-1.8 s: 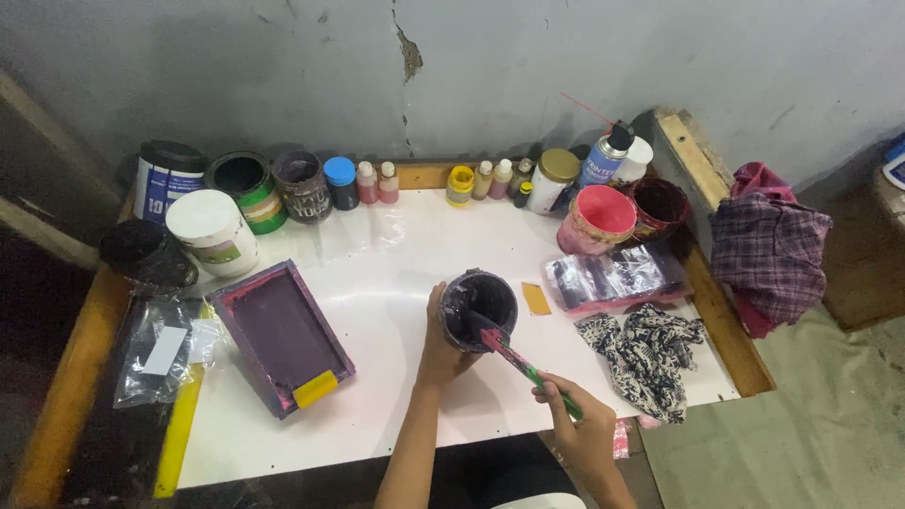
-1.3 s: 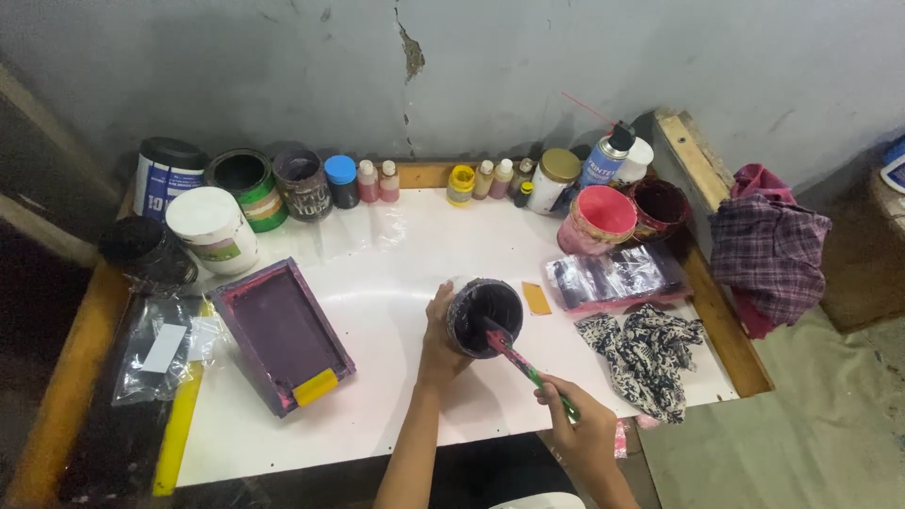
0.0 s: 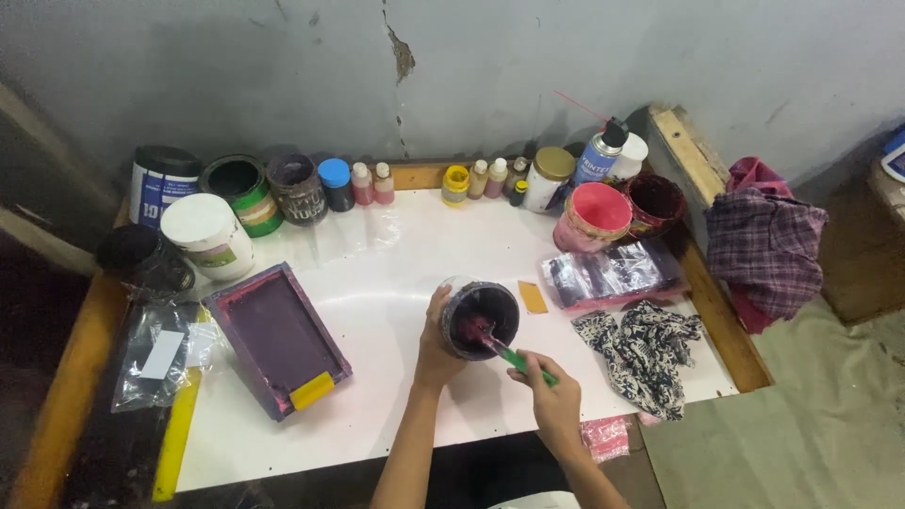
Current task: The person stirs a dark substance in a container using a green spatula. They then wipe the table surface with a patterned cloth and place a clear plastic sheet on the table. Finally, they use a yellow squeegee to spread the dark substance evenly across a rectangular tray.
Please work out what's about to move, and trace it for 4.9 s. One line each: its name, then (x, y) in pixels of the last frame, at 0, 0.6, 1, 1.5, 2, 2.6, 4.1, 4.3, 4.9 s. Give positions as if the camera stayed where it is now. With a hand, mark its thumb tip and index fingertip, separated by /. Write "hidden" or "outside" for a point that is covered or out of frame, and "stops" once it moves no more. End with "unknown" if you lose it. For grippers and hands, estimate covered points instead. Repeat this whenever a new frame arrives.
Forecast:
tub of dark ink: (479, 320) (473, 313) (467, 309) (459, 303) (459, 304) (463, 305) (467, 309) (464, 301) (451, 251)
green-handled spatula: (509, 355) (509, 350) (510, 343) (517, 343) (519, 342) (507, 353) (510, 355) (504, 346) (453, 192)
left hand: (488, 344)/(447, 295) (488, 341)/(438, 290) (481, 334)/(432, 287) (480, 329)/(421, 286) (478, 330)/(421, 286) (481, 331)/(424, 287) (482, 335)/(427, 286) (482, 332)/(427, 288) (470, 281)/(421, 253)
right hand: (527, 358)/(518, 352) (546, 368)/(533, 361) (558, 368)/(543, 361) (556, 381)/(548, 365) (559, 387)/(552, 366) (534, 392)/(528, 371) (530, 380)/(525, 363) (525, 379)/(532, 343) (616, 331)/(625, 320)

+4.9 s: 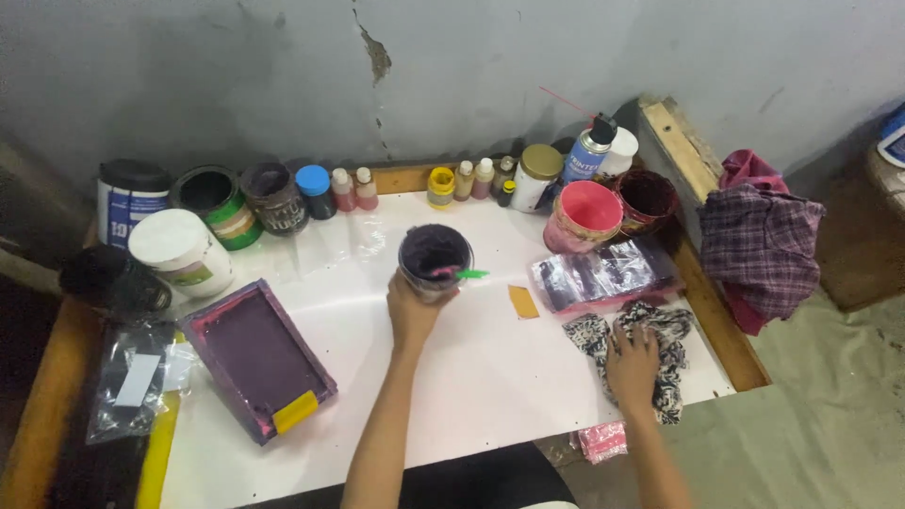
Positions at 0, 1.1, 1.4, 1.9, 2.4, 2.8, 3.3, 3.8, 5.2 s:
tub of dark ink: (434, 262) (410, 196) stops
black-and-white patterned cloth: (636, 353) (481, 365) (480, 372) (486, 357) (489, 364) (473, 377) (471, 361) (454, 277) (449, 365)
left hand: (456, 291)/(405, 263) (447, 332)/(443, 344) (443, 328)/(441, 351) (445, 330)/(446, 349) (435, 332)/(436, 360) (416, 326)/(420, 341) (419, 326)/(424, 329) (420, 330)/(419, 328) (385, 339)/(388, 334)
right hand: (609, 336)/(618, 323) (460, 331)/(450, 325) (454, 355)/(451, 331) (452, 349)/(456, 330) (442, 385)/(447, 371) (465, 402)/(452, 384) (440, 398)/(449, 365) (449, 262)/(457, 244) (455, 344)/(450, 320)

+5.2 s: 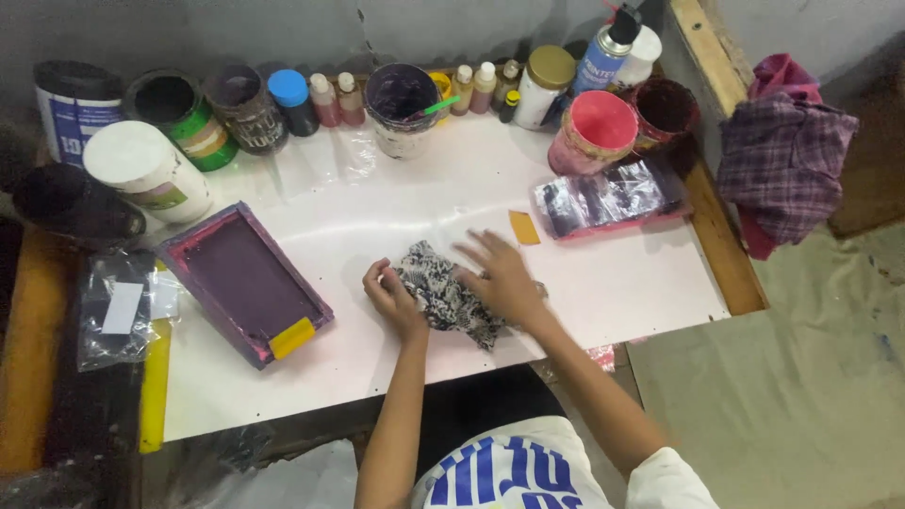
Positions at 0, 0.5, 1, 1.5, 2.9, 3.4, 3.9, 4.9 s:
black-and-white patterned cloth: (452, 293) (484, 233) (424, 257) (386, 262) (498, 312) (601, 312) (625, 290) (626, 279)
left hand: (382, 266)/(385, 261) (387, 271)/(381, 268) (380, 290)/(379, 287) (387, 293)/(389, 287) (398, 284)/(394, 276) (397, 286)/(395, 279) (399, 285)/(397, 277) (368, 210)/(365, 201)
right hand: (457, 271)/(452, 247) (438, 223)/(438, 208) (368, 267)/(366, 240) (341, 295)/(323, 267) (464, 287)/(465, 257) (600, 273)/(616, 252) (597, 270)/(618, 246) (378, 195)/(379, 179)

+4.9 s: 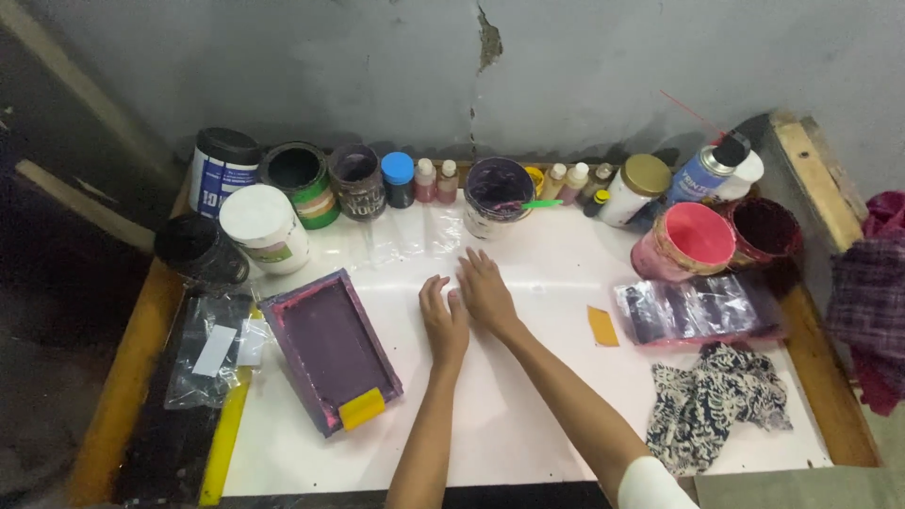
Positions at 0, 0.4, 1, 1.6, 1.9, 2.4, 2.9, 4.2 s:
clear plastic sheet: (416, 235) (417, 240) (424, 281) (462, 302) (478, 303) (509, 303) (526, 309) (532, 316)
left hand: (450, 289)/(447, 279) (444, 288)/(439, 277) (449, 284)/(455, 283) (441, 287)/(443, 299) (424, 288)/(427, 290) (404, 246)/(399, 235) (468, 258)/(453, 242) (468, 262)/(453, 249)
right hand: (458, 273)/(460, 257) (447, 252)/(443, 234) (482, 322)/(470, 313) (509, 342)/(510, 341) (540, 339)/(538, 339) (599, 369)/(590, 362) stops

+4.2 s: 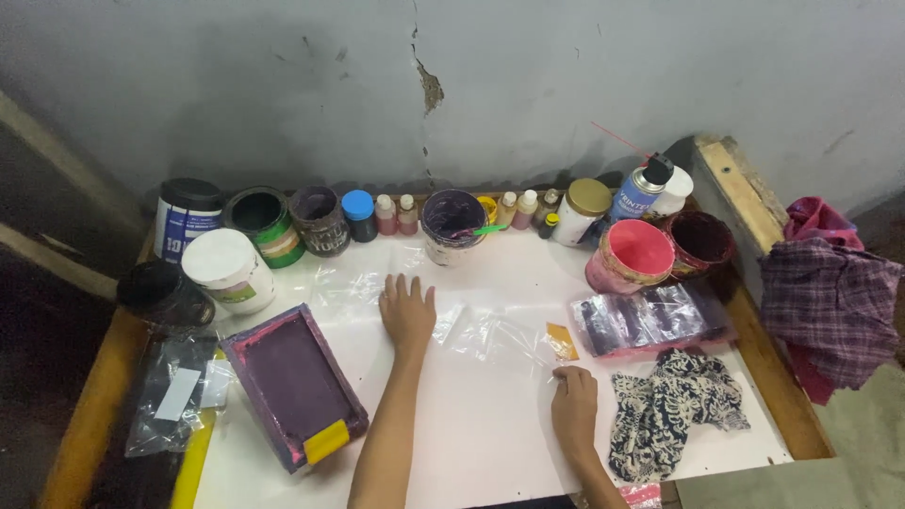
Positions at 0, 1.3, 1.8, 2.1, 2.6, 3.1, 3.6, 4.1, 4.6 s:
clear plastic sheet: (495, 336) (471, 342) (471, 329) stops
crinkled clear plastic sheet: (361, 283) (341, 281) stops
left hand: (431, 288)/(416, 278) (428, 347)/(421, 342) (431, 350)/(424, 338) (426, 352)/(420, 336) (430, 350)/(422, 336) (433, 349)/(428, 340) (434, 349)/(427, 338) stops
right hand: (565, 384)/(555, 373) (531, 365)/(533, 346) (528, 345)/(532, 336) (528, 344)/(529, 337) (528, 343)/(535, 334) stops

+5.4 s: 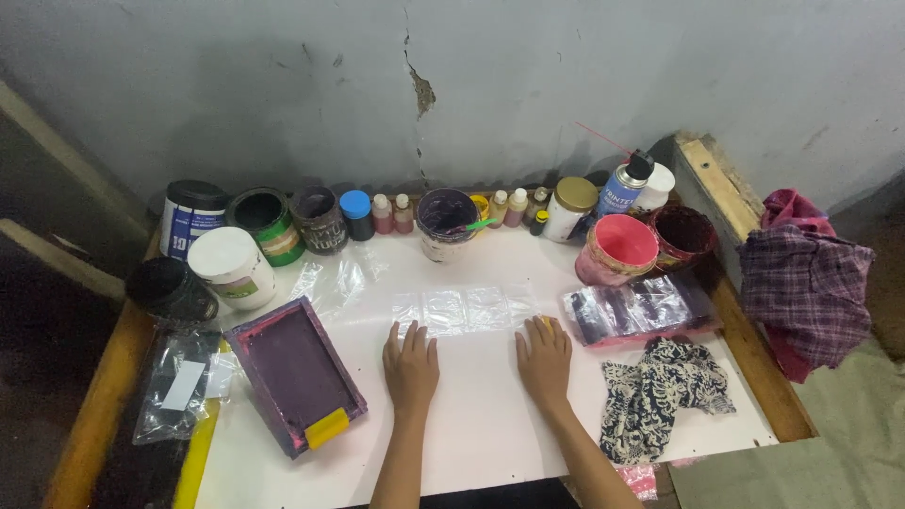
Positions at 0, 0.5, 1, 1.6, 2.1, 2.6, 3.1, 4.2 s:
purple rectangular screen tray: (294, 376) (294, 376) (294, 376) (294, 376) (296, 377) (319, 369) (488, 316) (521, 309)
yellow squeegee: (327, 428) (327, 428) (327, 428) (327, 428) (327, 428) (341, 427) (498, 370) (535, 351)
left hand: (433, 339)/(424, 330) (433, 340)/(423, 326) (433, 339)/(423, 327) (437, 340)/(421, 324) (311, 437)/(264, 434) (307, 447)/(290, 430) (464, 370)/(455, 346) (503, 352)/(491, 327)
right hand: (518, 335)/(527, 323) (520, 336)/(529, 323) (520, 335)/(531, 322) (522, 337)/(534, 321) (388, 410)/(384, 384) (378, 406)/(369, 386) (533, 362)/(530, 348) (570, 346)/(571, 331)

